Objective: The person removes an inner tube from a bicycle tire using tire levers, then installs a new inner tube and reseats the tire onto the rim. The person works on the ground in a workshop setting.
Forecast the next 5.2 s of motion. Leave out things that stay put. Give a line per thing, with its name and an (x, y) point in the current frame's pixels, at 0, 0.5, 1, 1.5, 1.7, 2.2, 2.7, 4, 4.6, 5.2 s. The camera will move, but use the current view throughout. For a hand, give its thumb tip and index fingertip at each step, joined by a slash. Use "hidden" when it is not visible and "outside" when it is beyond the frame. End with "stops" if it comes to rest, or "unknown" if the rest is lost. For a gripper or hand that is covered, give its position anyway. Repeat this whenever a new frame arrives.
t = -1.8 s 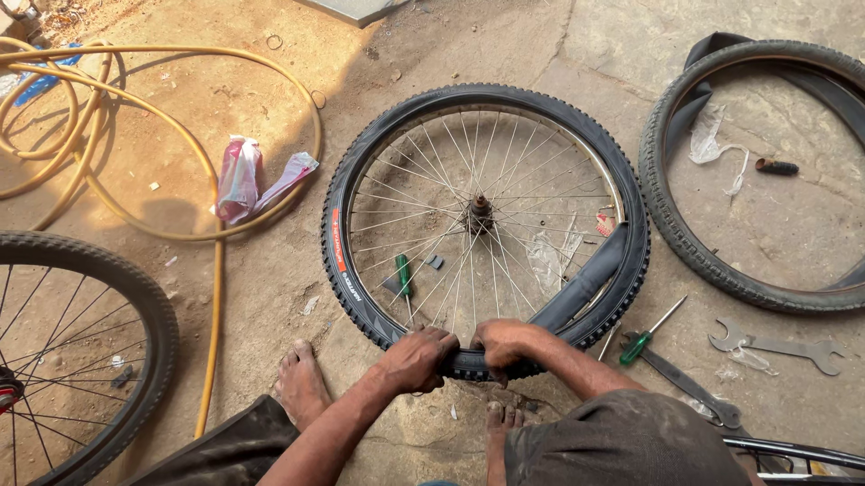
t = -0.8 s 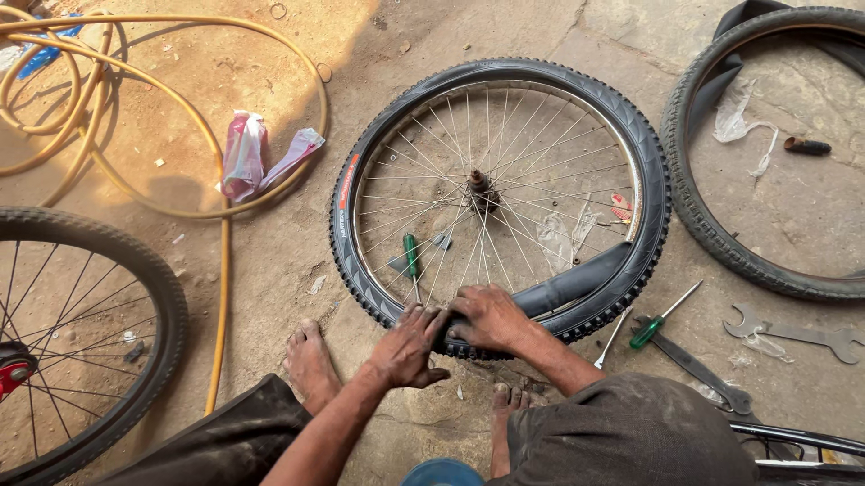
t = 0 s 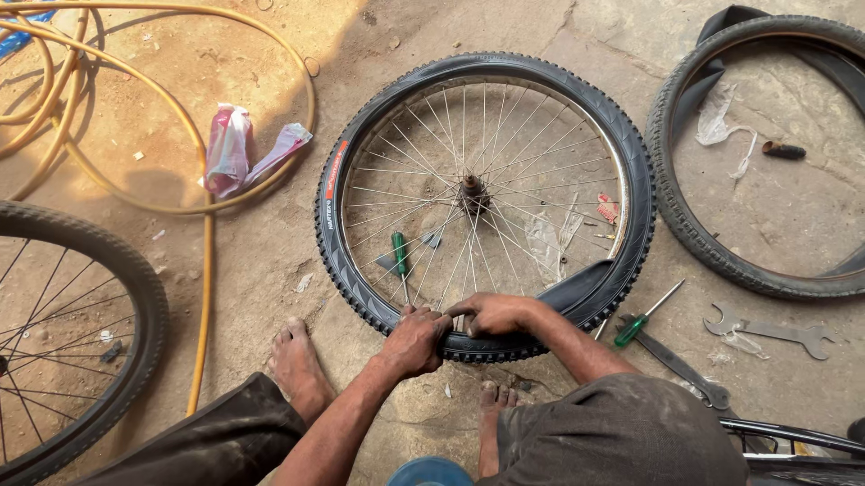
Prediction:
bicycle wheel with black knobby tire and orange label: (484, 208) (493, 208) (488, 220) (495, 202) (485, 206) (482, 210) (489, 223) (499, 224) (457, 204) (455, 185)
black rubber inner tube: (576, 288) (549, 310) (551, 319) (538, 315) hidden hidden hidden hidden hidden hidden
left hand: (434, 350)/(443, 336) (410, 346)/(430, 305) (434, 350)/(437, 332) (417, 342)/(426, 319) (421, 348)/(441, 302) (442, 350)/(450, 327) (439, 357)/(454, 337) (297, 195)/(309, 172) (347, 219)/(322, 213) (348, 212)/(334, 204)
right hand: (473, 337)/(447, 319) (477, 325)/(459, 310) (465, 333)/(448, 328) (471, 338)/(453, 324) (479, 326)/(468, 322) (488, 344)/(455, 321) (492, 351)/(467, 333) (549, 273)/(530, 241) (351, 248)/(352, 228) (367, 289)/(370, 270)

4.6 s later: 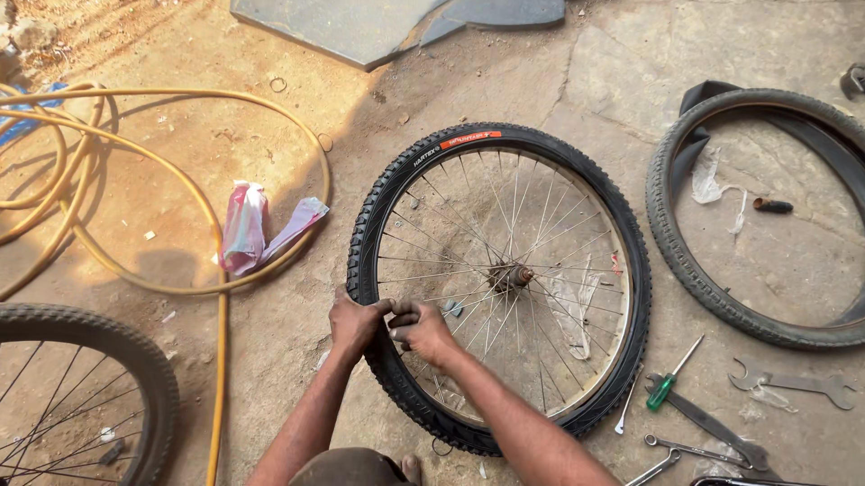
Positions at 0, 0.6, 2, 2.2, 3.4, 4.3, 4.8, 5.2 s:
bicycle wheel with black knobby tire and orange label: (500, 288) (495, 267) (513, 268) (510, 272) (509, 288) (505, 270) (507, 272) (512, 274)
left hand: (386, 305)/(358, 298) (387, 298)/(370, 288) (397, 282)/(360, 266) (397, 297)/(385, 297) (399, 313)/(376, 310) (387, 301)/(369, 294) (399, 320)/(376, 314) (398, 326)/(385, 322)
right hand: (394, 338)/(392, 315) (411, 380)/(409, 356) (431, 393)/(432, 373) (457, 420)/(463, 412) (453, 413)/(451, 393) (393, 360)/(397, 343) (418, 375)/(403, 348) (405, 372)/(410, 359)

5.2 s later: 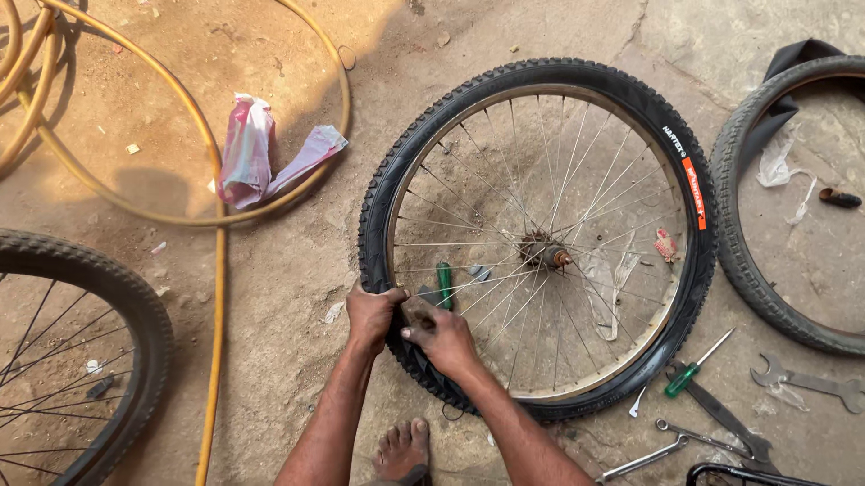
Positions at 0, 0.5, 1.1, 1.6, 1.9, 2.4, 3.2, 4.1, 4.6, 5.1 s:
bicycle wheel with black knobby tire and orange label: (537, 240) (537, 227) (534, 266) (528, 237) (533, 255) (526, 250) (533, 253) (524, 255) (538, 260) (543, 263)
left hand: (404, 289)/(389, 282) (410, 298)/(406, 283) (390, 257)/(368, 262) (401, 315)/(365, 307) (404, 303)/(370, 293) (398, 295)/(390, 285) (403, 296)/(397, 277) (405, 305)/(381, 299) (412, 314)/(401, 300) (408, 296)/(402, 278)
right hand: (409, 338)/(413, 323) (401, 340)/(410, 327) (392, 346)/(397, 323) (431, 367)/(427, 347) (421, 353)/(421, 341) (390, 342)/(396, 333) (399, 337)/(402, 342) (414, 356)/(410, 335) (404, 351)/(415, 325) (395, 337)/(404, 315)

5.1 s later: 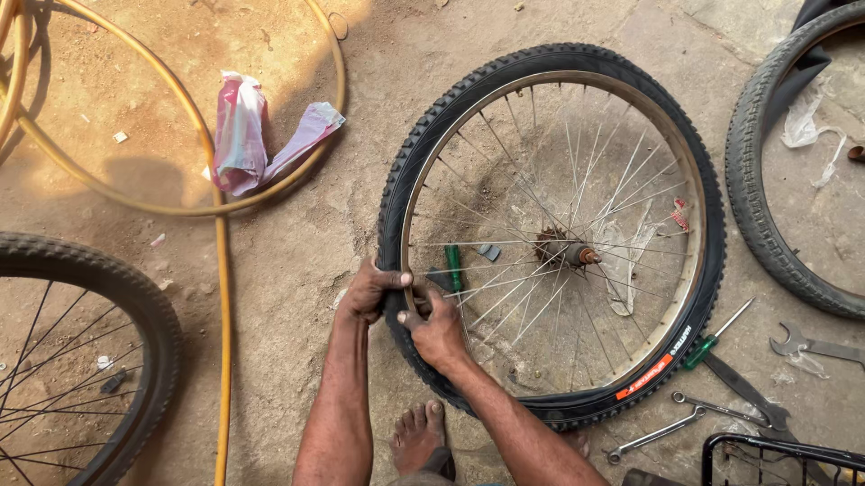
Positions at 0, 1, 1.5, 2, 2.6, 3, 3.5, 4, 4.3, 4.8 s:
bicycle wheel with black knobby tire and orange label: (551, 236) (544, 239) (540, 241) (552, 250) (551, 253) (553, 244) (523, 219) (519, 190) (521, 193) (515, 200)
thin metal tire lever: (650, 380) (650, 380) (650, 380) (650, 380) (650, 380) (650, 380) (650, 380) (657, 350) (656, 367) (496, 345)
left hand: (412, 275)/(406, 256) (409, 273)/(395, 277) (401, 254)/(366, 239) (418, 378)/(437, 330) (415, 358)/(425, 339) (404, 305)/(381, 310) (406, 253)/(373, 242) (405, 270)/(371, 268) (409, 276)/(356, 266) (477, 380)/(484, 347)
right hand: (400, 316)/(409, 293) (409, 334)/(422, 308) (396, 328)/(402, 298) (453, 363)/(452, 351) (432, 377)/(423, 356) (439, 367)/(417, 336) (481, 350)/(466, 325) (644, 364)/(659, 360) (653, 367)/(653, 365) (499, 348)/(499, 342)

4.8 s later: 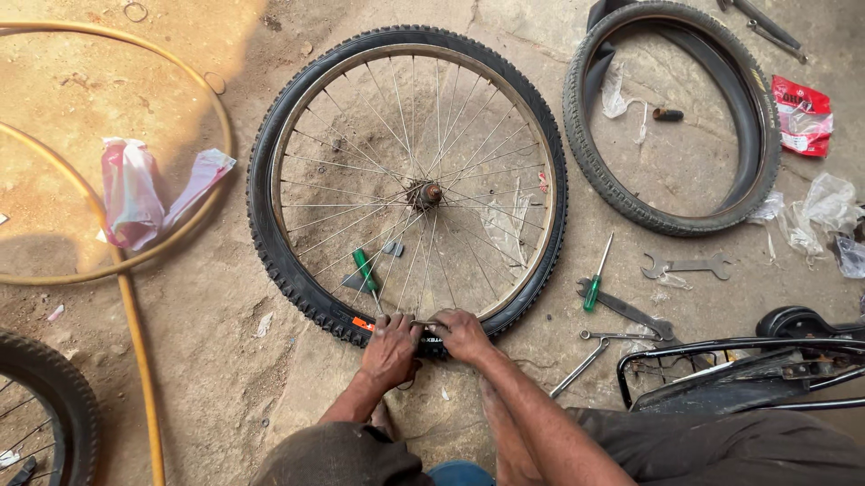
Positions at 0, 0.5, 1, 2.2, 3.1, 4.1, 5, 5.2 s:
bicycle wheel with black knobby tire and orange label: (407, 192) (398, 206) (424, 209) (423, 179) (436, 174) (426, 171) (424, 166) (420, 164)
thin metal tire lever: (424, 323) (424, 332) (409, 334) (314, 227) (310, 259) (309, 255) (278, 278) (296, 301)
left hand: (415, 360)/(414, 328) (406, 356)/(412, 332) (405, 367)/(402, 339) (291, 231)/(269, 226) (261, 178)/(264, 219) stops
right hand: (429, 325)/(429, 322) (427, 336)/(427, 332) (413, 341)/(406, 329) (314, 237)/(306, 248) (302, 266)/(297, 279) (325, 272)/(337, 283) (277, 301)/(254, 305) (309, 319)/(314, 331)

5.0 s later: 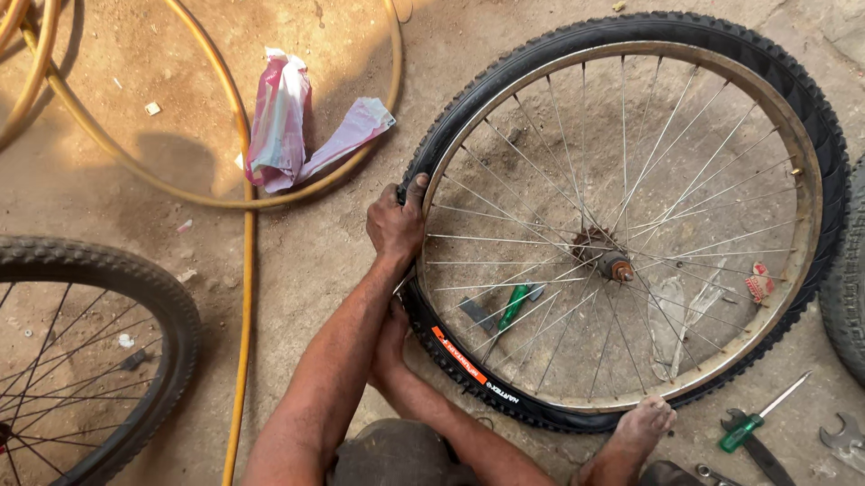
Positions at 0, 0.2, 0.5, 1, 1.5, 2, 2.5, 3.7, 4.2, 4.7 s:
bicycle wheel with black knobby tire and orange label: (623, 223) (620, 219) (625, 224) (637, 211) (625, 216) (625, 217) (627, 217) (615, 225) (596, 220) (594, 245)
thin metal tire lever: (401, 288) (412, 322) (455, 313) (456, 322) (453, 322) (418, 329) (474, 341) (457, 361) (465, 338) (488, 358)
left hand: (425, 178)/(412, 207) (424, 178)/(408, 206) (426, 180)/(403, 201) (418, 207)/(396, 213) (414, 215)/(395, 217) (411, 217)/(396, 221) (415, 226)/(399, 236) (414, 230)/(399, 236) (438, 285)/(394, 265) (426, 288)/(381, 252)
right hand: (390, 300)/(367, 297) (416, 340)/(417, 350) (464, 335)/(466, 322) (457, 344)/(461, 347) (464, 330)/(457, 345) (394, 340)/(395, 345) (486, 361)/(477, 344) (458, 383)/(453, 384) (486, 353)/(488, 352) (485, 364)/(487, 356)

